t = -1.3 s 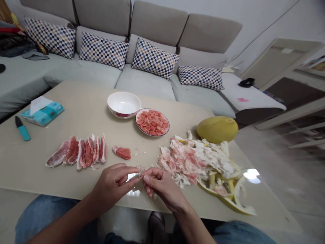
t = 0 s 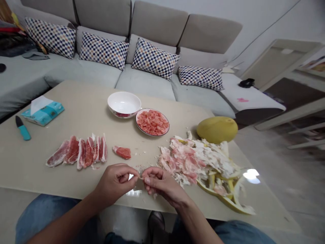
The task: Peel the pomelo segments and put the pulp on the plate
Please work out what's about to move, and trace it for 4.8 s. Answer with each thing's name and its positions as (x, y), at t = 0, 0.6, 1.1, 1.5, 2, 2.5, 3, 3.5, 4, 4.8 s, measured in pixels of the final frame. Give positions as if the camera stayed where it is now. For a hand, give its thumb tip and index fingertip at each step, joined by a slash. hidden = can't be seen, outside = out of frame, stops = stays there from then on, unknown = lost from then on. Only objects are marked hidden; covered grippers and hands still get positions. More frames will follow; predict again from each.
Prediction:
small piece of pomelo pulp: (142, 178) (139, 180) (150, 178) (162, 115) hidden hidden hidden hidden hidden hidden
left hand: (135, 177)/(139, 178) (134, 178)/(137, 179) (132, 172)/(133, 174) (139, 168)/(135, 176) (144, 157)/(150, 163) (179, 161)/(195, 165) (181, 158)/(195, 162) (200, 176)/(197, 164) (171, 162)/(187, 162) (173, 104)/(184, 112)
right hand: (144, 180)/(142, 178) (137, 182)/(136, 183) (149, 173)/(148, 173) (163, 117)/(160, 116) (172, 141)/(167, 138) (185, 184)/(185, 178) (198, 175)/(193, 173) (210, 171)/(204, 168) (208, 171)/(203, 169) (211, 172)/(204, 173)

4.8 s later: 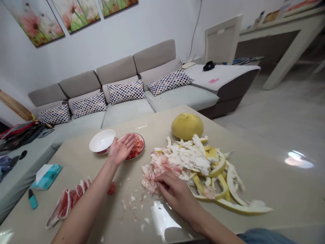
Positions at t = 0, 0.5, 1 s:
left hand: (120, 135)/(132, 135) (150, 196)/(159, 182) (108, 196)/(114, 182)
right hand: (159, 182)/(155, 185) (164, 179)/(159, 174) (159, 183)/(154, 181)

